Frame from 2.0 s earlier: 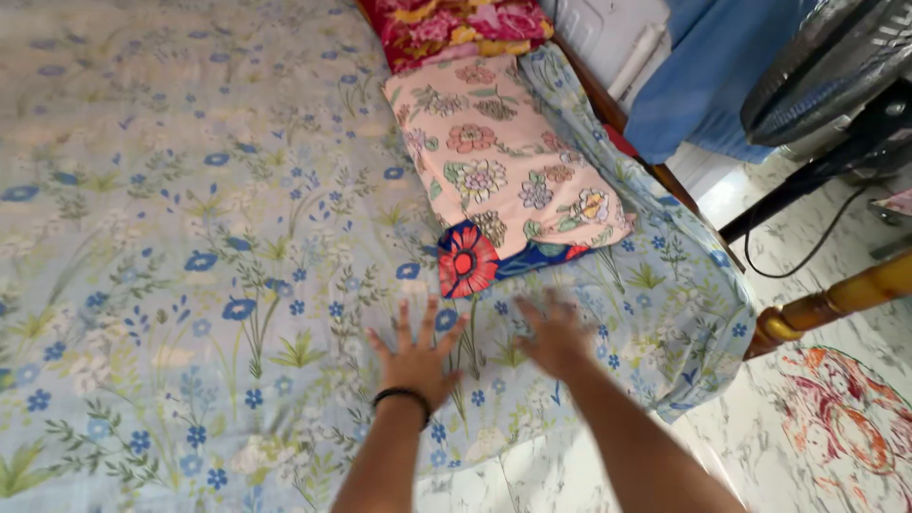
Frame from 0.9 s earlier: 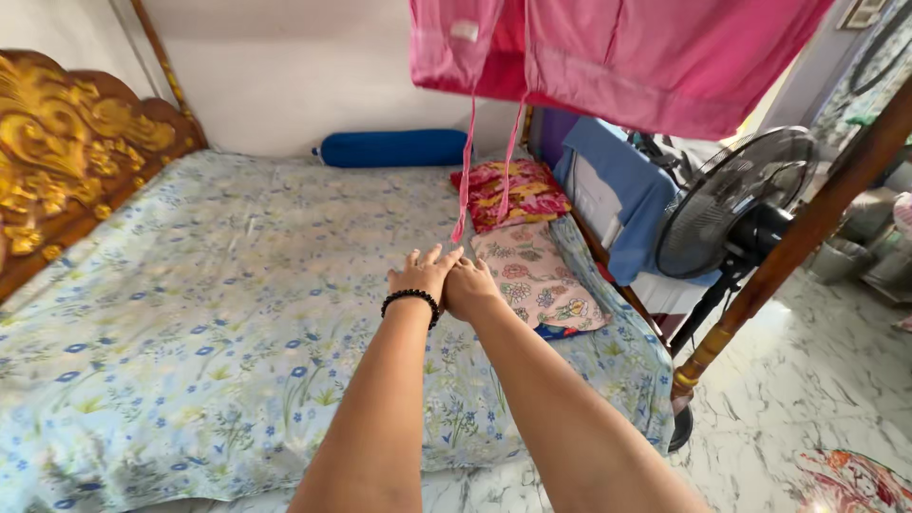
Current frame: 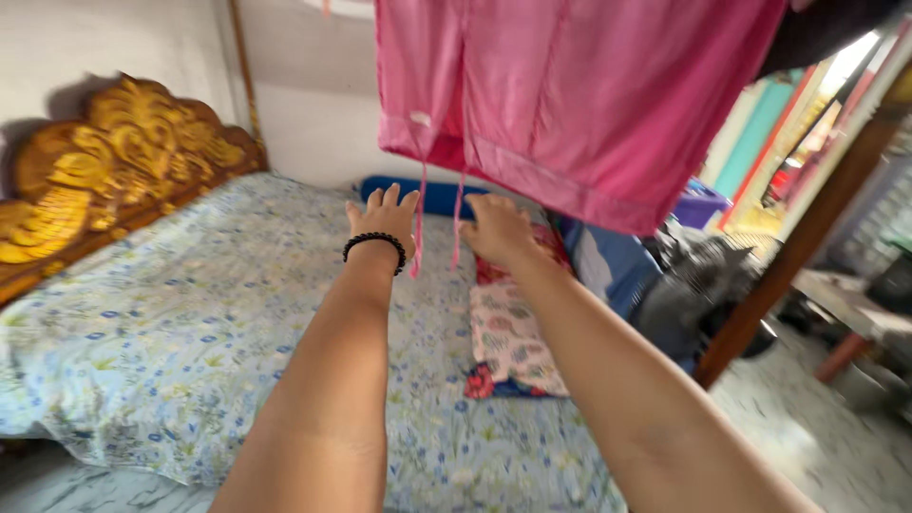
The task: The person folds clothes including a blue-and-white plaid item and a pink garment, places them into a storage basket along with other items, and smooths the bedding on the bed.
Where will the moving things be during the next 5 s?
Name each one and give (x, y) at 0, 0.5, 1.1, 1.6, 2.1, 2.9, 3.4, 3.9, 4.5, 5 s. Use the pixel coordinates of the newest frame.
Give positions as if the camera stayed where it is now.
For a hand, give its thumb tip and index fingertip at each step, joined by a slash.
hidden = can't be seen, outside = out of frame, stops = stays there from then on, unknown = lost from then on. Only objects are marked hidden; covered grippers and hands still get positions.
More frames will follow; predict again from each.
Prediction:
small dark pink garment: hidden outside outside outside outside (420, 109) (489, 195) (505, 291) (546, 289) (536, 280)
left hand: (404, 240)/(413, 192) (347, 79)/(323, 7) outside outside outside (388, 88)/(378, 110) (451, 57)/(437, 83) (451, 218)/(448, 222) (489, 231)/(492, 209) (485, 216)/(481, 208)
right hand: (460, 229)/(466, 201) (439, 24)/outside outside (416, 40)/(407, 40) (422, 20)/(428, 30) (500, 2)/(492, 22) (580, 77)/(581, 93) (575, 204)/(575, 215) (621, 256)/(621, 245) (625, 233)/(623, 228)

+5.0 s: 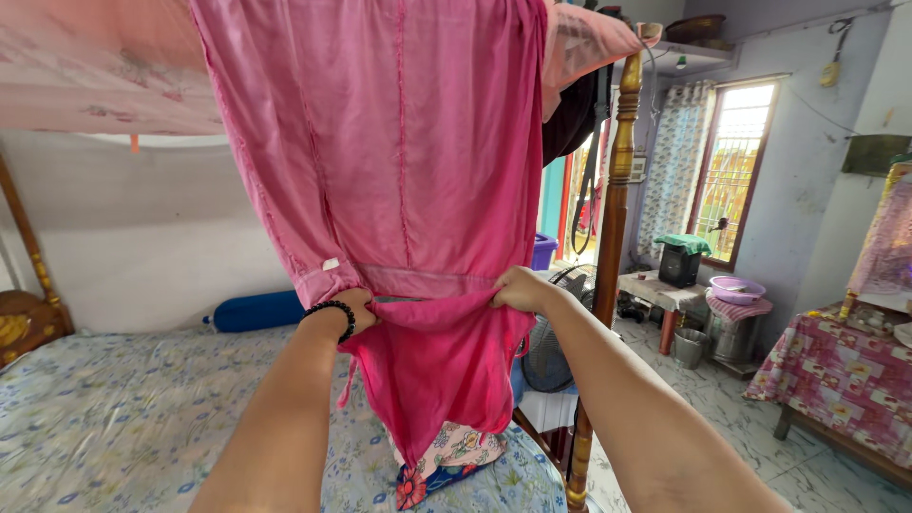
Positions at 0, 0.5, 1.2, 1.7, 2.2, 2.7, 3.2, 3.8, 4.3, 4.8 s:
small dark pink garment: (439, 370) (414, 386) (345, 374) (129, 460) outside hidden hidden hidden hidden hidden
left hand: (374, 325)/(369, 318) (349, 326)/(341, 331) (332, 326)/(319, 315) (122, 435)/(117, 417) outside unknown
right hand: (496, 305)/(493, 300) (469, 305)/(470, 309) (347, 325)/(343, 324) (160, 362)/(138, 354) outside outside unknown

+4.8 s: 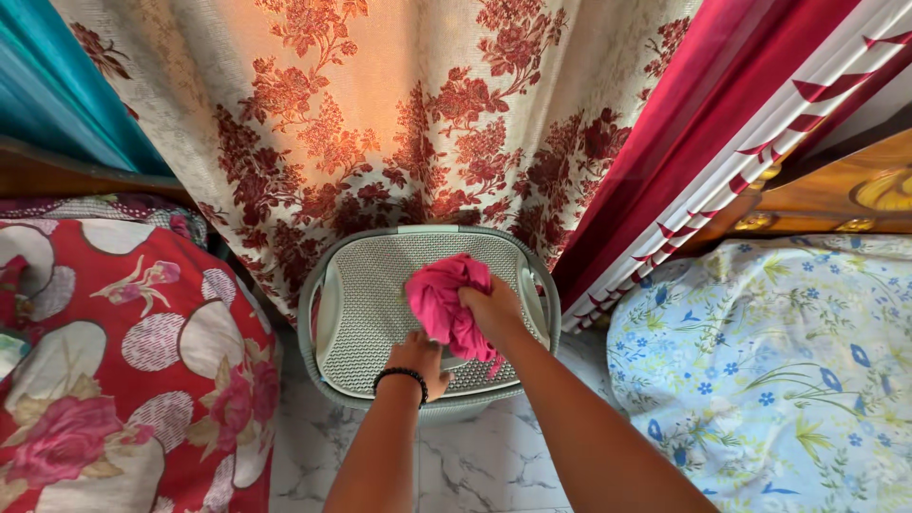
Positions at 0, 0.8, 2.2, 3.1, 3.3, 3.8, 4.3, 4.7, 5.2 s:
small dark pink garment: (449, 302) (478, 437) hidden hidden hidden hidden hidden hidden hidden
small plant in white pot: (423, 302) (423, 302) (423, 302) (413, 273) (422, 282) stops
left hand: (442, 384)/(435, 345) (432, 394)/(432, 353) (431, 388)/(434, 350) (434, 371)/(436, 358) (435, 391)/(434, 359) (433, 393)/(434, 357) (446, 414)/(454, 355) (430, 393)/(434, 389) (425, 421)/(437, 397)
right hand: (465, 297)/(465, 289) (491, 428)/(480, 428) (439, 419)/(451, 415) (423, 277)/(427, 269) (437, 307)/(435, 297) (433, 297)/(431, 287) (443, 310)/(429, 283) (441, 304)/(425, 282) (436, 289)/(425, 271)

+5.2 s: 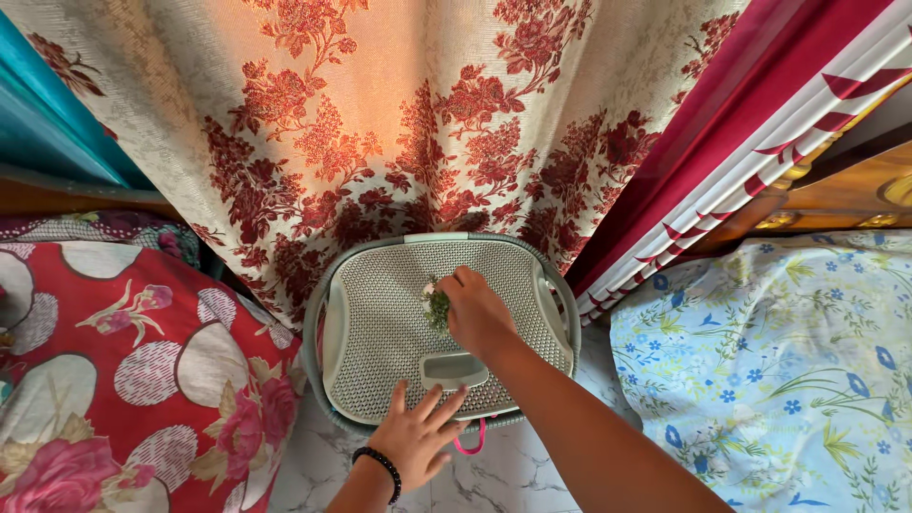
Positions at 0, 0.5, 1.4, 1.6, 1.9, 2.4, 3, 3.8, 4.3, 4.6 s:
small plant in white pot: (436, 304) (430, 295) (431, 289) (425, 287) (444, 290) (434, 285) (430, 297) (430, 297) hidden hidden
left hand: (446, 452)/(458, 424) (442, 411)/(446, 404) (426, 367)/(409, 332) (435, 306)/(372, 260) (452, 316)/(428, 276) (445, 322)/(404, 265) (510, 406)/(529, 320) unknown
right hand: (454, 311)/(441, 292) (451, 304)/(438, 286) (420, 300)/(439, 266) (417, 302)/(431, 263) (435, 300)/(457, 274) (433, 299)/(460, 267) (517, 408)/(515, 369) unknown

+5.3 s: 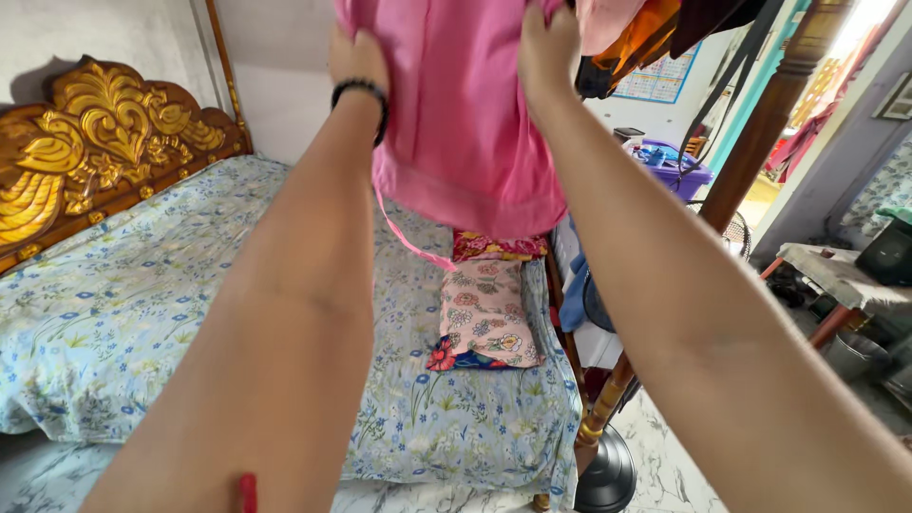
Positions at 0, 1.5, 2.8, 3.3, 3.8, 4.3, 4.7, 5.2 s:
large light pink drawstring petticoat: (459, 114) (445, 323) (442, 308) (447, 306) (468, 299) (444, 312) (492, 303) (516, 273)
left hand: (361, 30)/(349, 18) (366, 235)/(357, 238) (383, 197)/(362, 192) (476, 209)/(461, 212) (440, 177)/(399, 141) (471, 205)/(484, 200) (479, 220)/(456, 159) (505, 269)/(508, 257)
right hand: (535, 13)/(536, 31) (515, 262)/(520, 266) (499, 224)/(532, 211) (452, 210)/(464, 195) (493, 190)/(493, 163) (481, 225)/(523, 149) (517, 172)/(506, 165) (568, 156)/(591, 124)

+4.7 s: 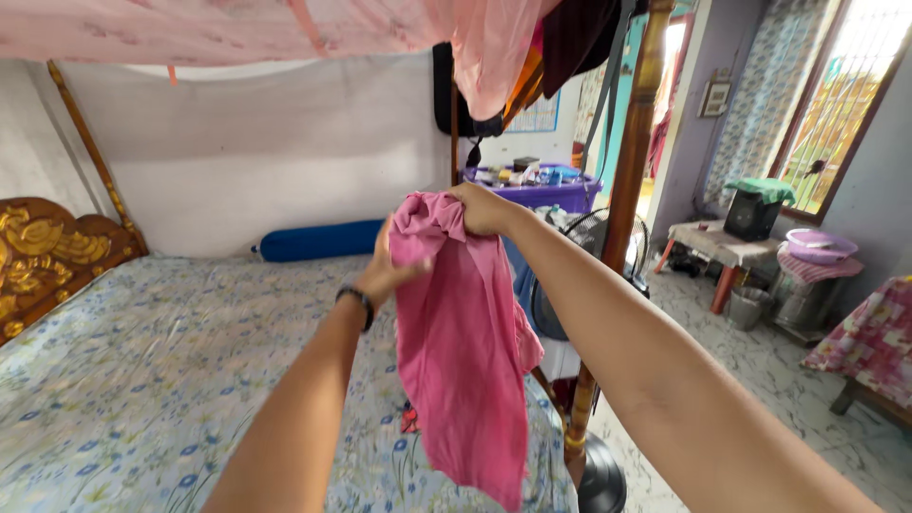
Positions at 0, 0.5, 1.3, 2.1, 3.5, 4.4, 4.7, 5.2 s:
large light pink drawstring petticoat: (459, 342) (473, 308) (476, 338) (448, 266) (341, 316) outside outside outside
left hand: (429, 267)/(392, 216) (462, 307)/(461, 295) (424, 246)/(402, 251) (402, 234)/(424, 264) (296, 299)/(301, 297) outside outside outside
right hand: (451, 216)/(440, 212) (492, 194)/(503, 163) (468, 276)/(481, 265) (466, 214)/(451, 228) (371, 274)/(354, 332) outside outside outside

